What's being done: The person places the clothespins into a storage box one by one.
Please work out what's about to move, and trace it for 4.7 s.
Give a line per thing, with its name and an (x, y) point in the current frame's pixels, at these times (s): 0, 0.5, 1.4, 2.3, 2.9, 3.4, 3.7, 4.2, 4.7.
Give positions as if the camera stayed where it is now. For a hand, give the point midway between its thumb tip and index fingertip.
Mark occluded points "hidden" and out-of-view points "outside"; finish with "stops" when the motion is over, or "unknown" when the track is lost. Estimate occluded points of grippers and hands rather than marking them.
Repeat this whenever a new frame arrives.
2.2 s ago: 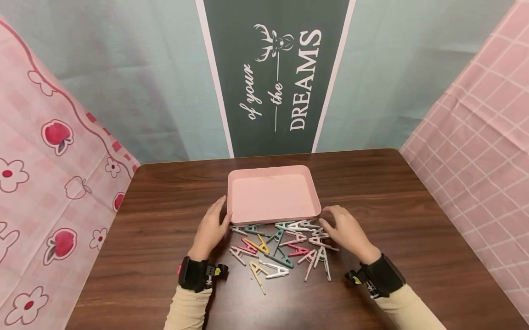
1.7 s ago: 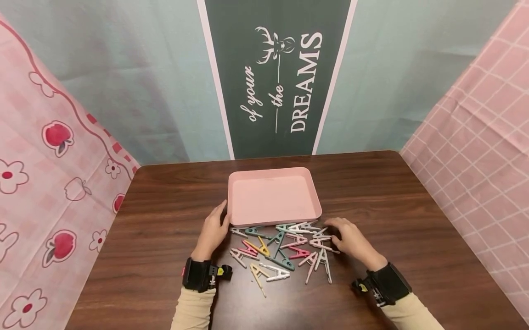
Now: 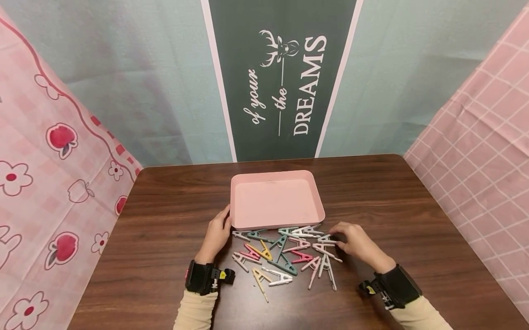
pale blue clothespin: (325, 239) (324, 237) (314, 225) (305, 215) (301, 212) (289, 208) (281, 208) (279, 203) (277, 200)
right hand: (341, 241) (340, 237) (328, 224) (319, 214) (314, 212) (300, 209) (292, 208) (289, 205) (289, 204)

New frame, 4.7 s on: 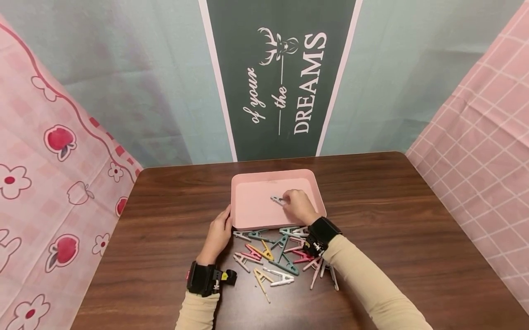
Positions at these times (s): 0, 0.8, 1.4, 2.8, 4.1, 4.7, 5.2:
right hand: (290, 203) (292, 206) (297, 214) (287, 246) (285, 250) stops

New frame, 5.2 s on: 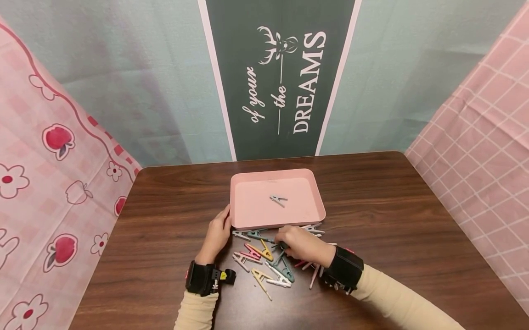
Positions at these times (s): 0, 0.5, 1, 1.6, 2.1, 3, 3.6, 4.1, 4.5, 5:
dark teal clothespin: (281, 247) (283, 242) (287, 237) (291, 228) (296, 220) (302, 212) (303, 213) stops
right hand: (287, 250) (288, 246) (290, 239) (294, 232) (298, 224) (306, 215) (310, 218) (311, 217) stops

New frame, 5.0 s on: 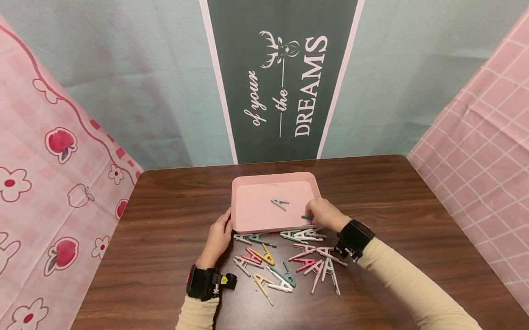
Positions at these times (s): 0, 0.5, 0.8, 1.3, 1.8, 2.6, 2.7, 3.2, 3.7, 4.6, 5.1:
pink clothespin: (306, 249) (306, 249) (306, 249) (306, 249) (306, 249) (301, 253) (301, 253) (301, 253) (299, 251) (298, 239) (301, 225)
right hand: (317, 222) (317, 219) (313, 217) (308, 224) (302, 237) (305, 255) (305, 255) (306, 256) (304, 254) (302, 242) (305, 229)

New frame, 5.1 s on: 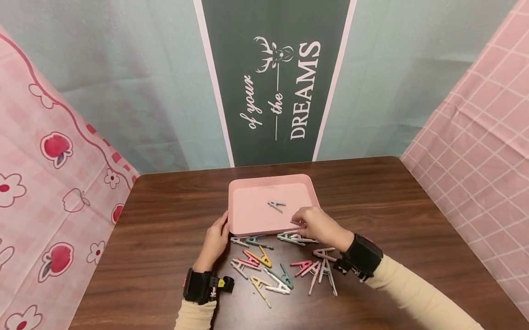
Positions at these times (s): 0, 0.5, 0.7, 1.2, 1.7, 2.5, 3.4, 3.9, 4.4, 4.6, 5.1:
pink clothespin: (298, 226) (299, 220) (301, 215) (302, 210) (302, 212) (304, 214) stops
right hand: (301, 230) (304, 221) (306, 217) (306, 211) (307, 212) (308, 213) (314, 219) (318, 228) (327, 238) (328, 242) (331, 250)

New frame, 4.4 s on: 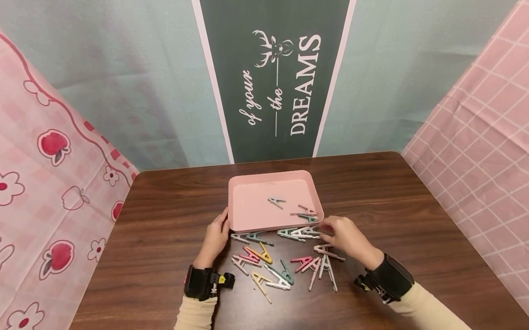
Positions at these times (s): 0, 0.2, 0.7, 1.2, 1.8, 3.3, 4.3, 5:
pale pink clothespin: (323, 249) (323, 249) (323, 249) (323, 250) (323, 249) (313, 233) (305, 215) (299, 201)
right hand: (327, 235) (328, 239) (332, 246) (335, 255) (334, 257) (325, 238) (314, 218) (309, 202)

